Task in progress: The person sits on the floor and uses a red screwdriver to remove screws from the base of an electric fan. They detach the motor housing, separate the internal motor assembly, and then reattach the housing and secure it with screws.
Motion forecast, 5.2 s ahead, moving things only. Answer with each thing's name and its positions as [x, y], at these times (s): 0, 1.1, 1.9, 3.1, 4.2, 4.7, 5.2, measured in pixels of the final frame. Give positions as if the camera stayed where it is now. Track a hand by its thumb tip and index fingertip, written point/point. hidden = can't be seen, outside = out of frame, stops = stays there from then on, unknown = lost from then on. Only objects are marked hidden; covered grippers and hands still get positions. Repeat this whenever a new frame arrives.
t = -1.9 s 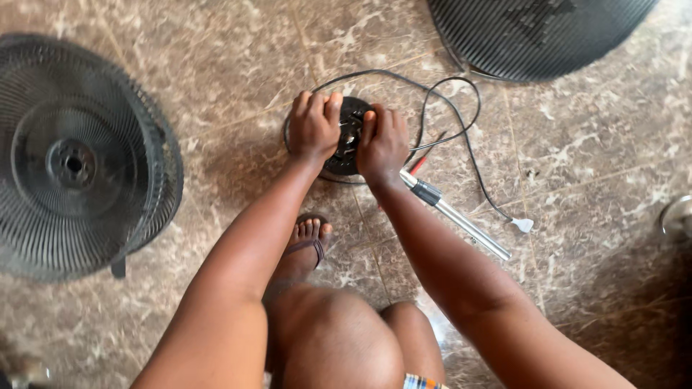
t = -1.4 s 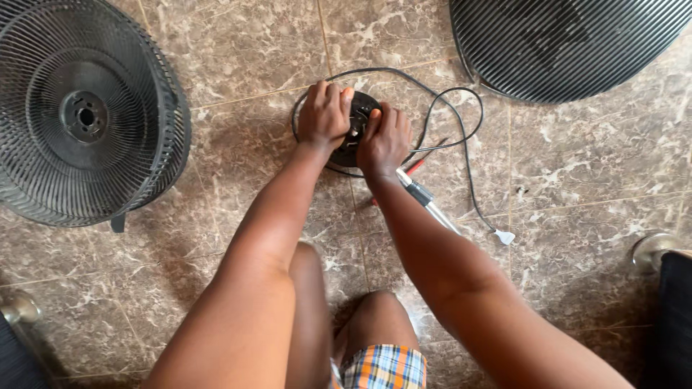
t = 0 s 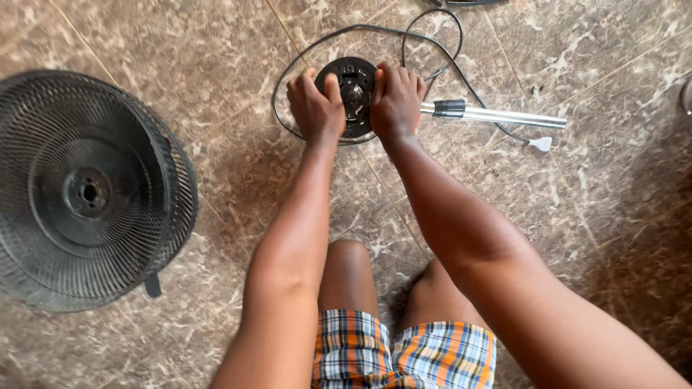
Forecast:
black fan motor with chrome pole and cord: [355, 98] [335, 70] [347, 79] [339, 75] [318, 101] [314, 118] hidden
small metal screw: hidden hidden [491, 167] [481, 155] hidden hidden hidden
left hand: [331, 74]/[310, 70] [350, 101]/[297, 65] [360, 102]/[311, 63] [351, 98]/[302, 68] [321, 123]/[283, 99] [314, 124]/[308, 108] unknown
right hand: [379, 71]/[378, 66] [477, 169]/[476, 167] [496, 171]/[499, 170] [481, 165]/[486, 166] [331, 117]/[331, 111] [316, 114]/[317, 115] [334, 111]/[340, 118]

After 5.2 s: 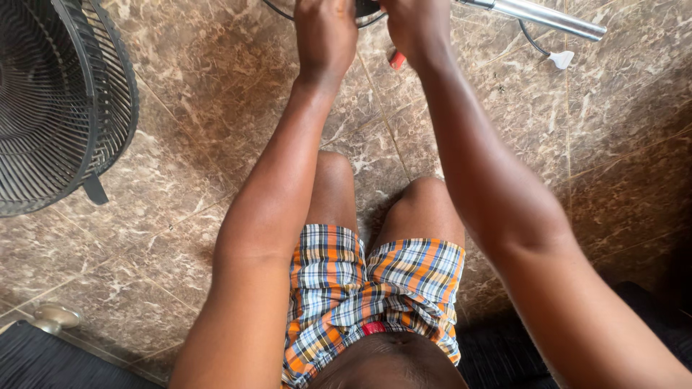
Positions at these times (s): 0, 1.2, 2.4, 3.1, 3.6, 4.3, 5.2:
right hand: outside [448, 10]/[460, 7] outside outside outside [447, 2]/outside [455, 8]/[467, 12]

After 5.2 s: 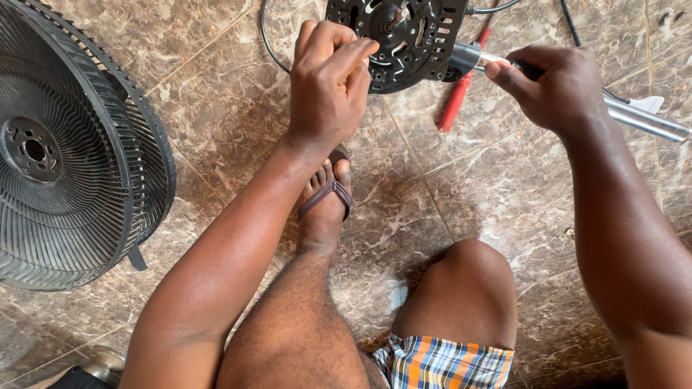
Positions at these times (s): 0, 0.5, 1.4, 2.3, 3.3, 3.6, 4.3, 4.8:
small metal screw: [365, 56] hidden hidden hidden [382, 57] [379, 57] stops
left hand: [362, 55]/[371, 44] [382, 58]/[385, 57] [375, 60]/[379, 56] [376, 60]/[376, 56] [373, 58]/[375, 57] [372, 60]/[372, 60] [380, 64]/[375, 61] [376, 63]/[375, 65]

